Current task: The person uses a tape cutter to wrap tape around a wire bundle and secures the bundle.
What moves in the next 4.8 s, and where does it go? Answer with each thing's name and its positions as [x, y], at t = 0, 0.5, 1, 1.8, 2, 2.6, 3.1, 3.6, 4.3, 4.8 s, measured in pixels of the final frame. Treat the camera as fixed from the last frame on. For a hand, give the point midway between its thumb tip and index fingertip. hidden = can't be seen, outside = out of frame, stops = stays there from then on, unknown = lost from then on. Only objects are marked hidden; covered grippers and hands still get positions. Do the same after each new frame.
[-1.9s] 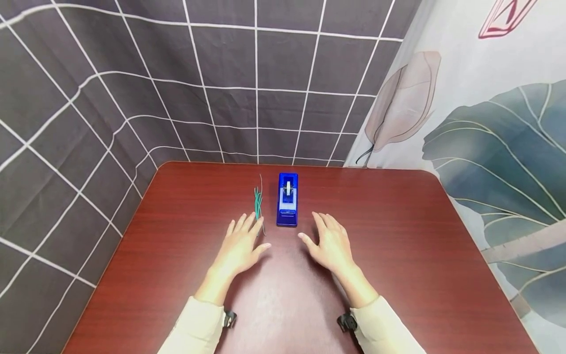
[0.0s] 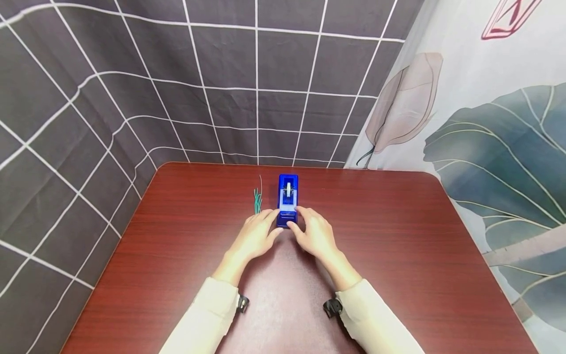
right hand: [296, 216] [293, 215] [293, 216] [291, 210] [292, 210] [294, 202] [293, 208] [293, 211] [293, 216] [292, 219]

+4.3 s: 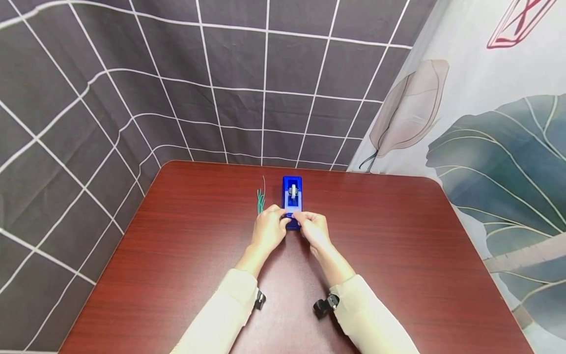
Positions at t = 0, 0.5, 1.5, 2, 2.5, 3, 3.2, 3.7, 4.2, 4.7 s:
right hand: [297, 217] [296, 220] [294, 227] [295, 230] [295, 230] [296, 230] [297, 230] [296, 232] stops

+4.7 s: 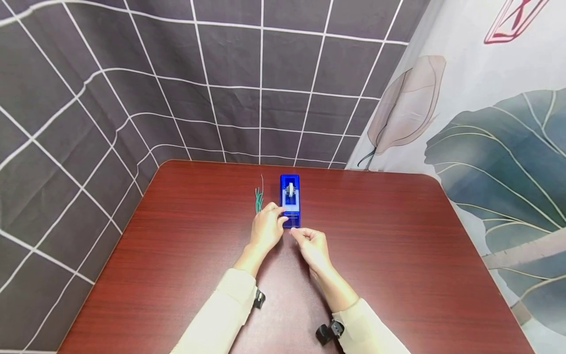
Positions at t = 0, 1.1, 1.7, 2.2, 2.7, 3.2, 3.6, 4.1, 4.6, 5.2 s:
right hand: [295, 233] [293, 238] [294, 240] [294, 242] [294, 243] [294, 245] [294, 246] [294, 248] stops

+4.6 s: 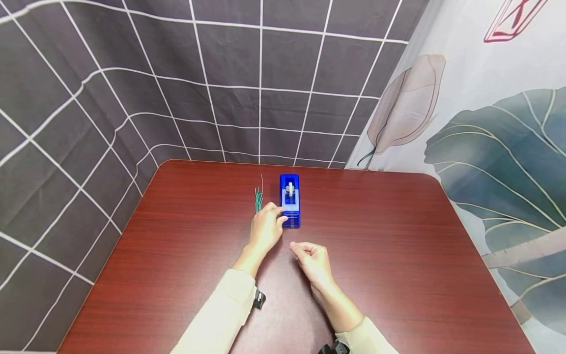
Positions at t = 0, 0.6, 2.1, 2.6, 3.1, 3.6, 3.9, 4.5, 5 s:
clear tape strip: [292, 218] [292, 219] [293, 222] [293, 223] [292, 224] [292, 226] stops
right hand: [293, 249] [293, 251] [294, 256] [294, 258] [294, 259] [294, 263] [293, 265] stops

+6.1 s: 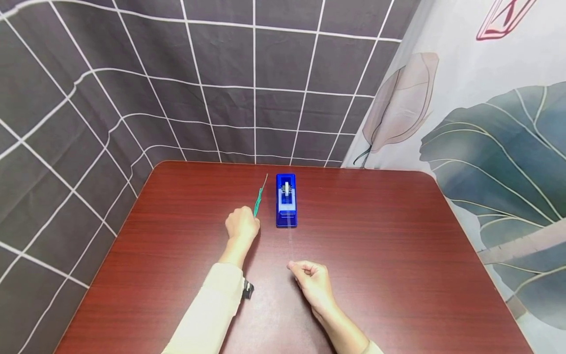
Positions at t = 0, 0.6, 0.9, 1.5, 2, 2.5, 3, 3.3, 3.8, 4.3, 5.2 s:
green wire bundle: [257, 205] [259, 203] [257, 206] [253, 209] [249, 206] [246, 209] [242, 211] [242, 215] [243, 219] [242, 224] [239, 234]
left hand: [255, 223] [252, 223] [252, 223] [246, 224] [240, 222] [237, 222] [232, 227] [230, 230] [231, 233] [230, 238] [224, 246]

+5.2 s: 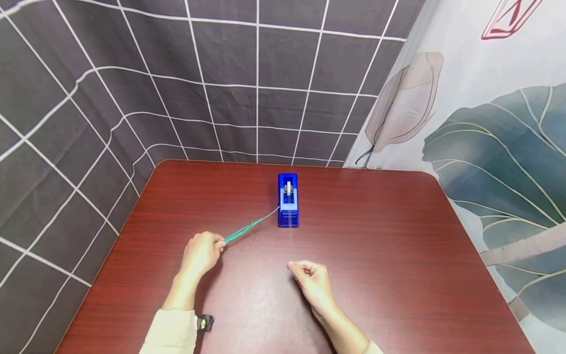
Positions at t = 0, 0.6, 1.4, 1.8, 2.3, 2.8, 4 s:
green wire bundle: [241, 233] [240, 237] [253, 245] [255, 244] [266, 243] [272, 242] [286, 242]
left hand: [226, 246] [225, 250] [234, 256] [237, 255] [247, 252] [254, 250] [268, 247]

